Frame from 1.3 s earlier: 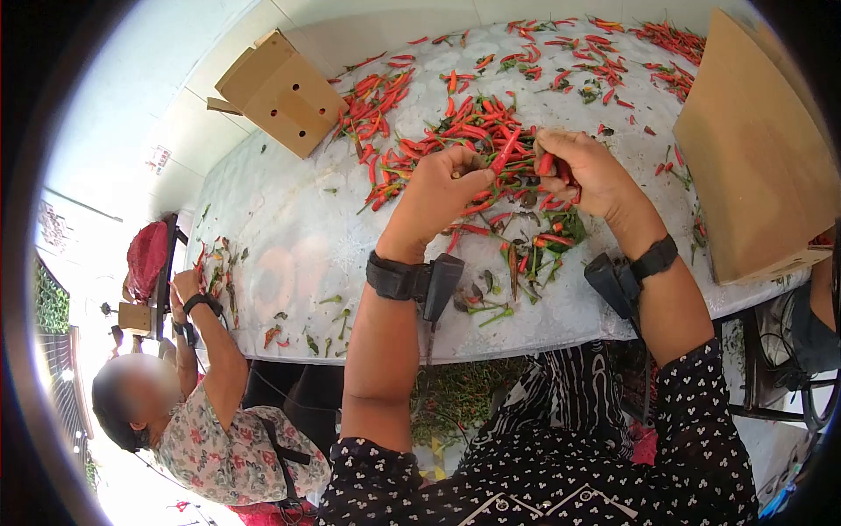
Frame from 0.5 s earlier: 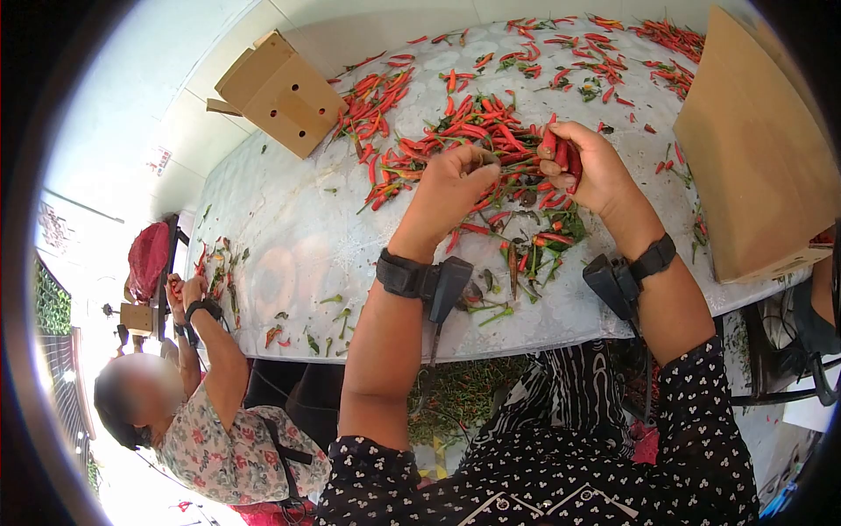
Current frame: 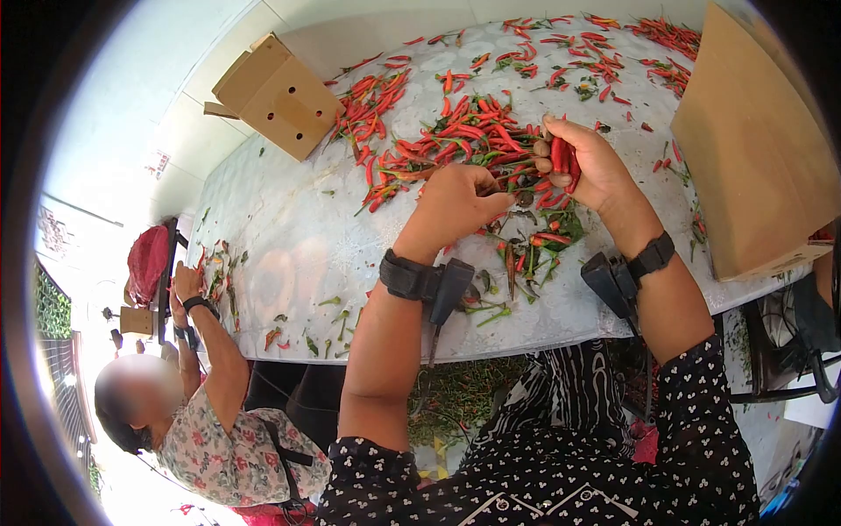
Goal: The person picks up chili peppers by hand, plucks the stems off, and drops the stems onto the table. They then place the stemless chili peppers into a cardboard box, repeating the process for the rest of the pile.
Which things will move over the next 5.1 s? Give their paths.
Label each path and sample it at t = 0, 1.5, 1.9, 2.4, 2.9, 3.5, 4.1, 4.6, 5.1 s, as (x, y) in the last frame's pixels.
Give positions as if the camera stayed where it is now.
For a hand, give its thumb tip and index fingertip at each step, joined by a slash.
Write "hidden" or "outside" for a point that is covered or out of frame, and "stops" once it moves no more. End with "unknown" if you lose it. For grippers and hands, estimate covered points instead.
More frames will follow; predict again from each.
bunch of red chili peppers: (562, 156) (545, 143) (565, 148) (559, 161) (545, 170) (539, 173) (545, 168) (563, 167) (547, 179)
left hand: (504, 201)/(491, 200) (496, 180)/(488, 187) (509, 208)/(495, 205) (511, 219)/(505, 211) (497, 165)/(502, 168) (495, 163)/(497, 168) (477, 153)/(481, 166) (463, 233)/(457, 218) (498, 185)/(493, 186)
right hand: (550, 116)/(545, 135) (515, 146)/(527, 155) (552, 110)/(556, 130) (534, 130)/(539, 142) (508, 177)/(512, 178) (506, 184)/(517, 193) (511, 173)/(507, 173) (533, 133)/(534, 144) (510, 164)/(506, 159)

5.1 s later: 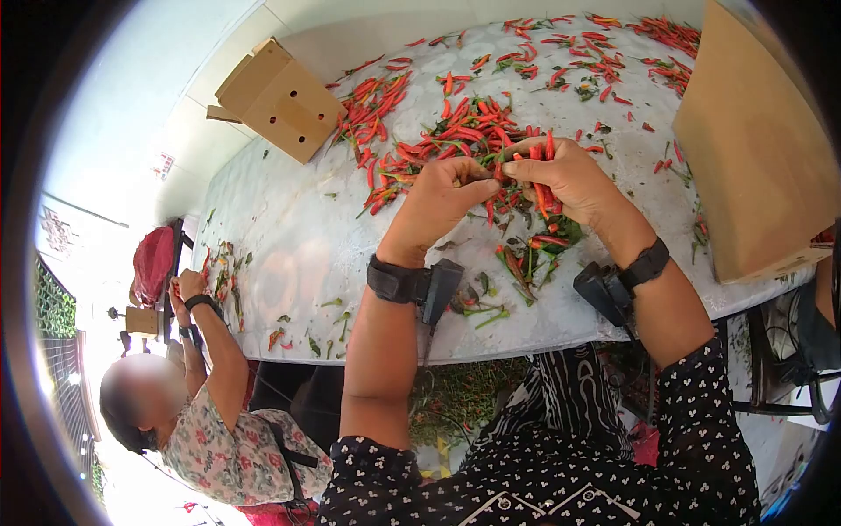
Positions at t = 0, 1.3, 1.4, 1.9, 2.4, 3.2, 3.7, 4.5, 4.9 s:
bunch of red chili peppers: (544, 181) (536, 189) (535, 189) (535, 177) (564, 156) (539, 186) (538, 192) (529, 192) (519, 208)
curved red chili pepper: hidden hidden hidden hidden hidden (468, 243) (468, 243) (487, 220) (486, 223)
left hand: (495, 188)/(491, 189) (480, 154)/(484, 159) (481, 154)/(485, 159) (484, 156)/(489, 166) (472, 182)/(465, 179) (482, 178)/(477, 190) (468, 189)/(470, 191) (459, 213)/(459, 201) (466, 186)/(465, 181)
right hand: (507, 167)/(504, 162) (512, 160)/(506, 169) (509, 160)/(505, 170) (504, 178)/(503, 169) (552, 125)/(534, 129) (502, 169)/(492, 163) (506, 160)/(503, 161) (510, 165)/(501, 169) (492, 185)/(491, 183)

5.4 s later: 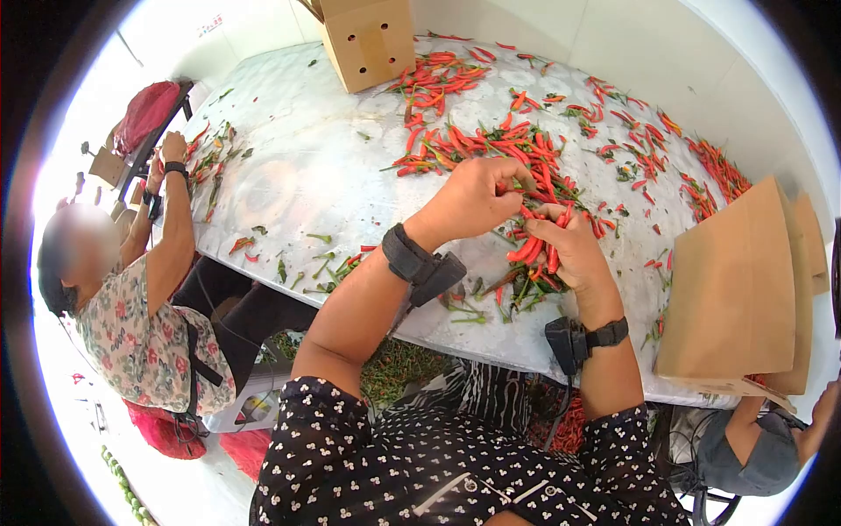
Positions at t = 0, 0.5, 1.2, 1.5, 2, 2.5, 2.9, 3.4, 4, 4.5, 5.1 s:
bunch of red chili peppers: (547, 245) (572, 225) (549, 230) (544, 232) (544, 242) (579, 226) (572, 220) (561, 230) (558, 236) (557, 240) (572, 227)
left hand: (511, 197)/(524, 184) (501, 206)/(497, 193) (542, 198)/(545, 199) (540, 201)/(544, 201) (537, 207)/(524, 212) (504, 201)/(487, 196) (512, 217)/(516, 205) (523, 200)/(527, 207) (536, 215)/(537, 203) (539, 207)/(543, 200) (516, 171)/(514, 186)
right hand: (530, 221)/(528, 221) (575, 198)/(568, 198) (544, 210)/(539, 202) (539, 211)/(535, 204) (533, 218)/(529, 217) (585, 197)/(569, 196) (596, 191)/(582, 191) (564, 202)/(555, 194) (550, 206)/(542, 203) (546, 211)/(537, 210) (569, 197)/(564, 192)

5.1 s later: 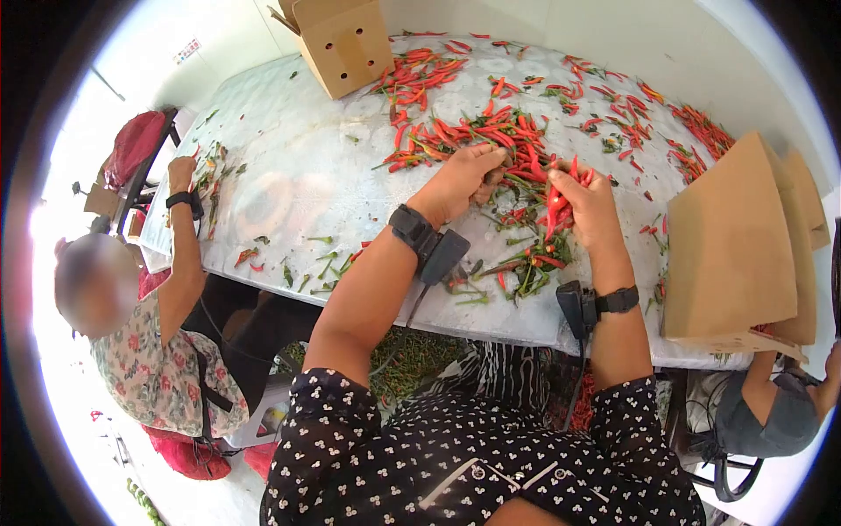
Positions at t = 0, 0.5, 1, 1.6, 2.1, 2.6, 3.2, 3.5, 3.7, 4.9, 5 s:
bunch of red chili peppers: (562, 200) (798, 221) hidden hidden hidden hidden hidden hidden hidden hidden hidden
small bunch of red chili peppers: hidden hidden hidden (550, 197) (530, 186) (551, 175) (578, 187) (549, 200) stops
left hand: (502, 153)/(502, 167) (451, 118)/(490, 132) (466, 123)/(495, 139) (481, 128)/(504, 147) (521, 176)/(522, 177) (522, 171)/(524, 176) (508, 155)/(508, 153) (507, 156)/(511, 151) (508, 158)/(511, 154) (505, 157)/(498, 162) (505, 153)/(499, 161)
right hand: (555, 171)/(550, 167) (795, 184)/(792, 178) (814, 237)/(822, 218) (561, 207)/(569, 200) (522, 193)/(537, 192) (534, 171)/(532, 174) (569, 158)/(563, 175) (534, 211)/(539, 200) (530, 217)/(535, 204) (531, 184)/(530, 190) (533, 179)/(533, 186)

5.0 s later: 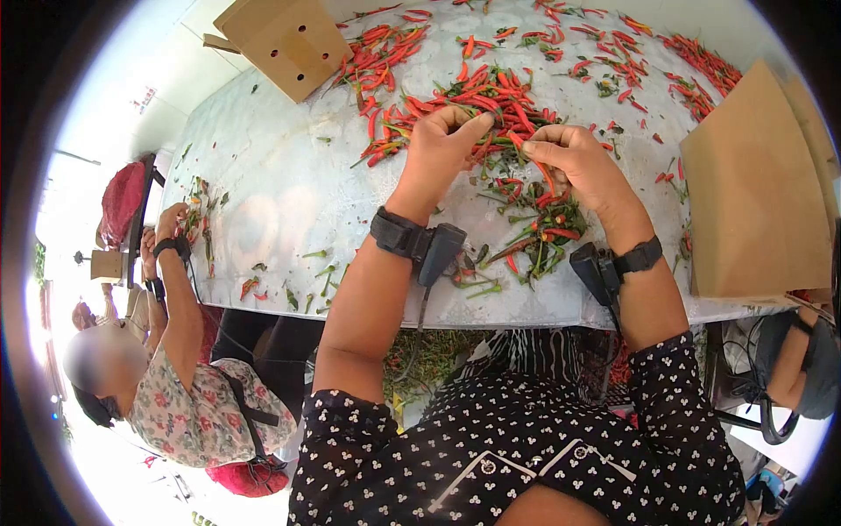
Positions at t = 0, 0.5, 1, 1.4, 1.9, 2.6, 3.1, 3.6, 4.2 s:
small bunch of red chili peppers: (541, 163) hidden hidden hidden hidden hidden hidden (577, 125) (564, 154)
orange-red chili pepper: hidden (509, 161) (464, 150) (454, 151) (486, 134) (497, 149) (491, 144) (477, 140) (468, 174)
large red chili pepper: hidden hidden hidden (513, 134) (489, 111) (546, 126) (545, 128) (574, 120) hidden
left hand: (486, 121)/(482, 131) (497, 127)/(500, 143) (463, 108)/(476, 114) (456, 102)/(461, 113) (508, 138)/(509, 137) (520, 157)/(520, 157) (519, 156)/(520, 151) (508, 147)/(509, 141) (489, 123)/(499, 121)
right hand: (524, 146)/(526, 153) (531, 144)/(529, 152) (539, 168)/(539, 144) (544, 136)/(544, 139) (524, 145)/(521, 154) (543, 125)/(538, 128) (549, 121)/(540, 123) (576, 105)/(569, 114) (548, 133)/(546, 144)

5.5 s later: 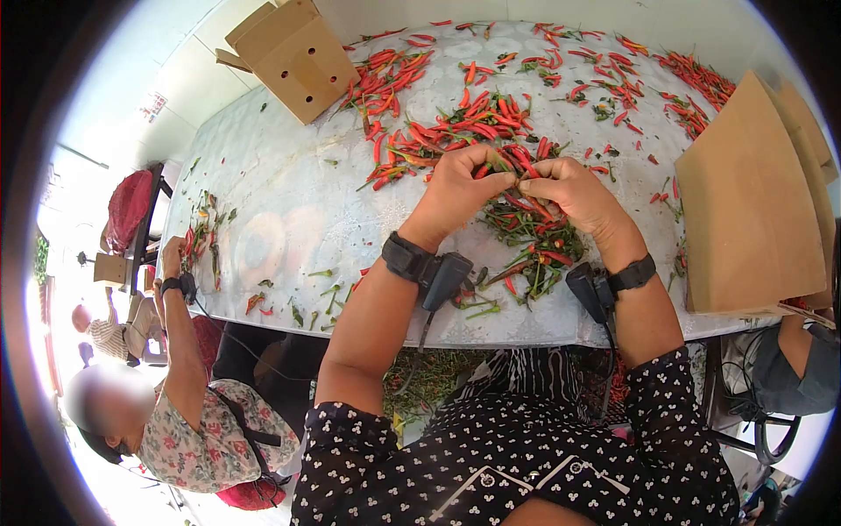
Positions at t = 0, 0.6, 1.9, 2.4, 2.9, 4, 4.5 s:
small bunch of red chili peppers: (536, 175) (566, 172) (545, 183) (575, 162) (572, 165) (570, 143) (553, 146)
orange-red chili pepper: (481, 172) (461, 194) hidden hidden hidden hidden hidden
left hand: (511, 177)/(509, 179) (468, 139)/(470, 148) (496, 158)/(501, 161) (499, 111)/(496, 113) (515, 140)/(498, 132) (521, 181)/(518, 193) (523, 180)/(519, 181)
right hand: (520, 183)/(525, 197) (555, 143)/(547, 158) (525, 182)/(526, 186) (570, 145)/(560, 139) (564, 138)/(558, 142) (550, 149)/(562, 147) (540, 151)/(538, 153)

